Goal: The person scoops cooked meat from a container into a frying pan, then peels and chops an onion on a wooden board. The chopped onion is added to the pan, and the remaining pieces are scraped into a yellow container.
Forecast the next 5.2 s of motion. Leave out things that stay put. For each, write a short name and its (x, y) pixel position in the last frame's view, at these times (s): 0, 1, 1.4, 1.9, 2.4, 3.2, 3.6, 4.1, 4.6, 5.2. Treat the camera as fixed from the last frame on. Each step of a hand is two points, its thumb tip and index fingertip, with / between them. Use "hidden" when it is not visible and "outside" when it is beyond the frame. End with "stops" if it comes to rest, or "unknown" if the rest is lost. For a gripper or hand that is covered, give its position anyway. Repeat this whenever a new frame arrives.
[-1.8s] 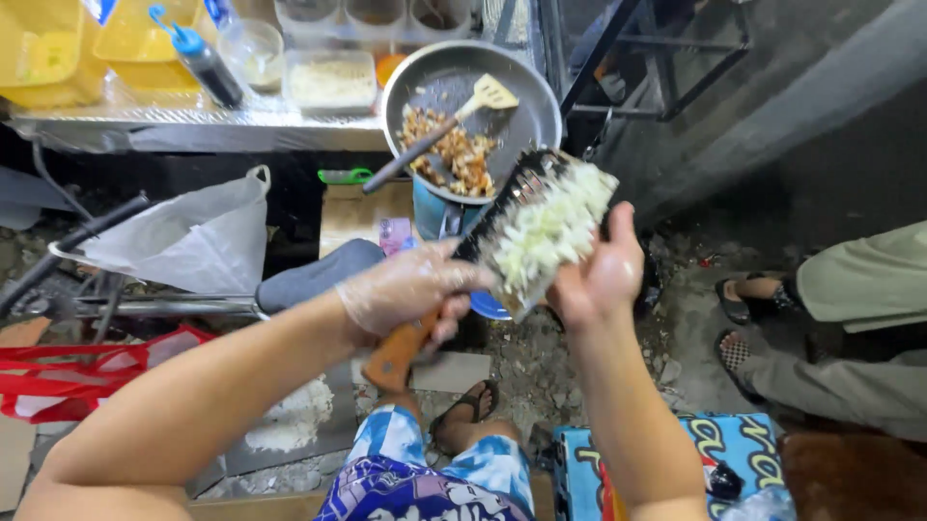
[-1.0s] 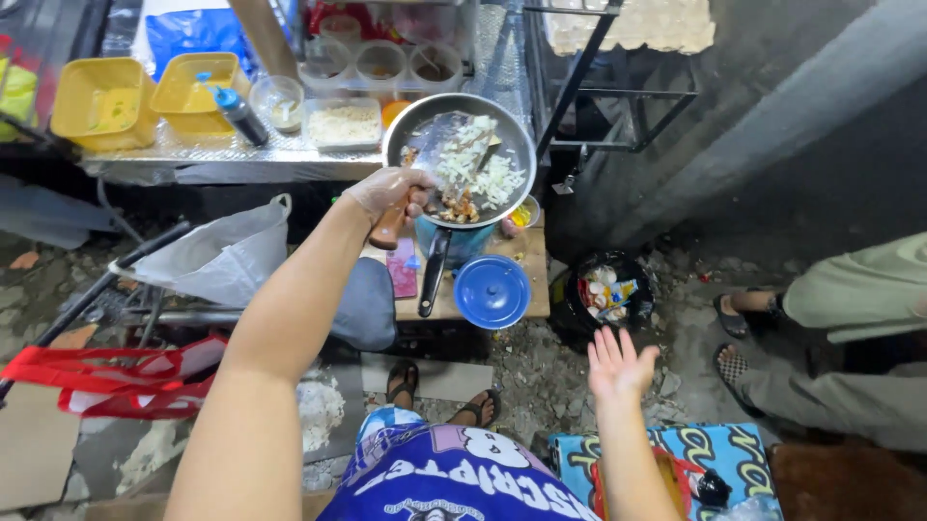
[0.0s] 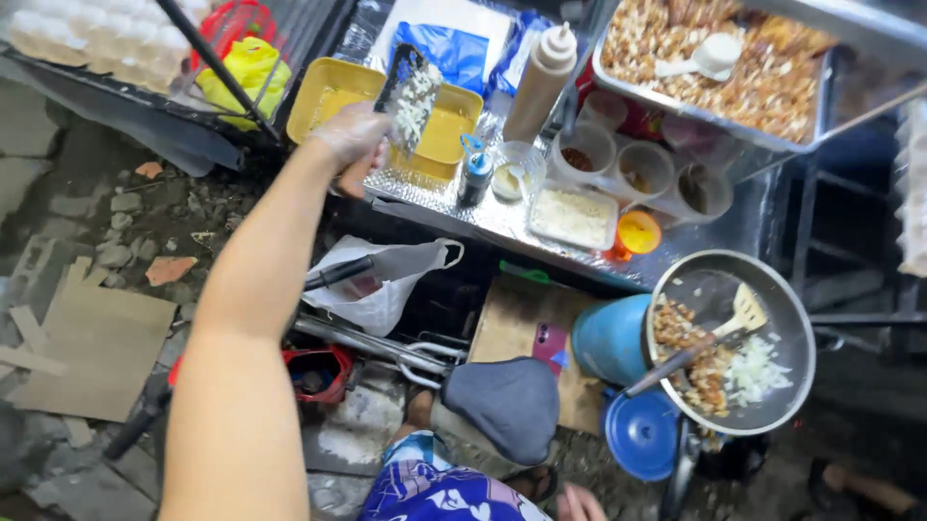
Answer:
cleaver with wooden handle: (398, 109) (420, 96) (370, 103) (836, 439) outside outside outside outside outside outside
yellow plastic container: (442, 130) (444, 118) (380, 65) outside outside outside outside stops
left hand: (398, 133)/(396, 133) (405, 154)/(409, 121) (354, 181)/(363, 142) (662, 490)/(737, 484) outside outside outside outside outside outside
right hand: (550, 467)/(553, 458) (432, 168)/(438, 171) (385, 166)/(391, 168) (830, 518)/(792, 474) outside outside outside outside outside outside

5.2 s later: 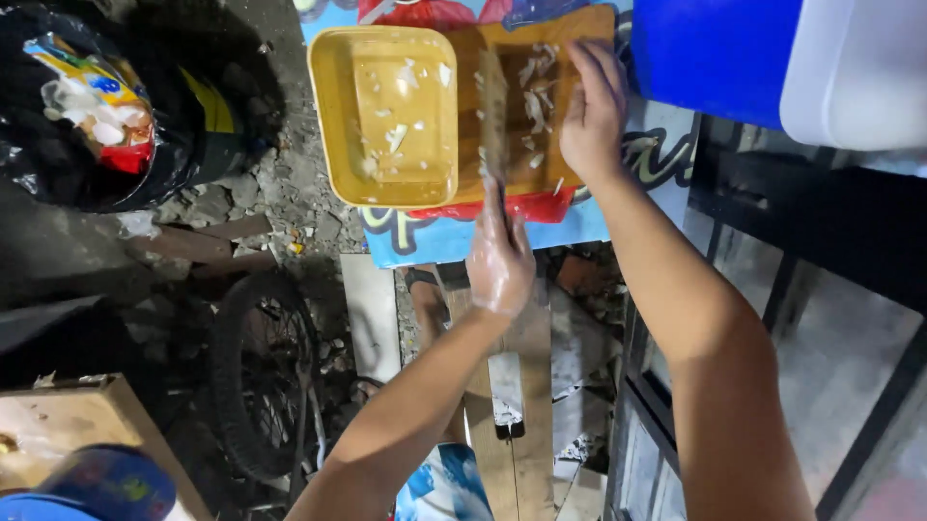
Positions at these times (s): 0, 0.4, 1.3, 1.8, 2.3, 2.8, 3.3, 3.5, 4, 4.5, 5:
cleaver with wooden handle: (494, 127) (522, 127) (470, 149) (480, 154) (498, 128) (459, 116) (519, 119) (520, 122) (529, 193) (500, 172) (497, 138)
yellow plastic container: (385, 117) (385, 117) (385, 117) (385, 117) (385, 117) (385, 117) (224, 192) (180, 206) (396, 137) stops
left hand: (516, 218)/(488, 180) (516, 210)/(500, 170) (478, 219)/(480, 223) (492, 237)/(485, 225) (496, 210)/(469, 172) (297, 234)/(304, 242) (270, 241)/(274, 238) (204, 251)/(198, 244) (359, 143)/(332, 102) (510, 243)/(496, 224) (507, 207)/(501, 207)
right hand: (592, 91)/(572, 47) (609, 86)/(614, 48) (556, 132)/(552, 82) (345, 164)/(331, 155) (523, 179)/(541, 161) (441, 208)/(468, 178) (490, 211)/(506, 202) (495, 233)/(513, 226) (480, 303)/(514, 285) (605, 240)/(604, 207) (561, 157)/(566, 82)

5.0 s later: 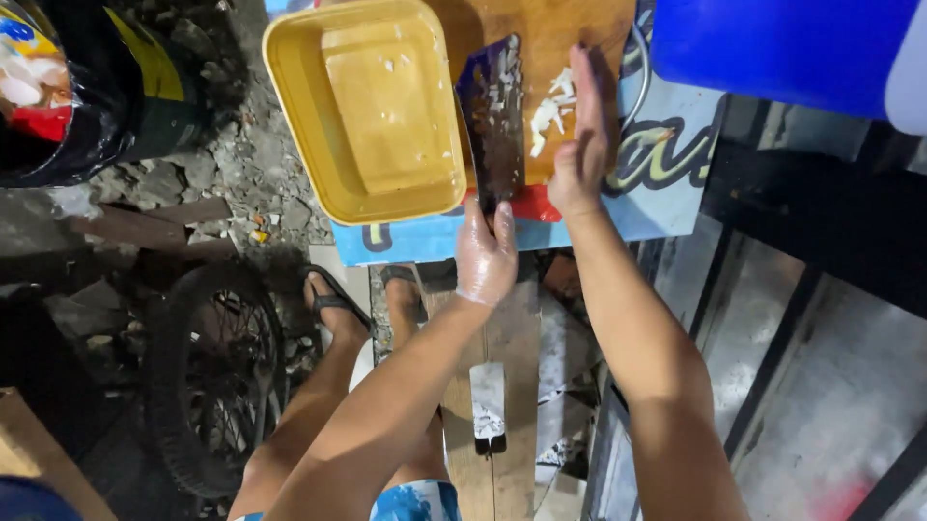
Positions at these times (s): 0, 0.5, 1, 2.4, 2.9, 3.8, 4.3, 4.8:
cleaver with wooden handle: (494, 127) (551, 126) (395, 134) (260, 209) (285, 149) (308, 155) (308, 194) (284, 222)
yellow plastic container: (368, 111) (368, 111) (368, 111) outside outside outside outside outside
left hand: (502, 210)/(494, 209) (545, 197)/(548, 192) (405, 256)/(380, 199) (247, 331)/(254, 277) (305, 305)/(303, 258) (288, 288)/(288, 237) (294, 325)/(295, 276) (270, 350)/(262, 294)
right hand: (576, 154)/(584, 60) (598, 163)/(596, 65) (456, 170)/(494, 134) outside outside outside (662, 38)/(669, 20) outside

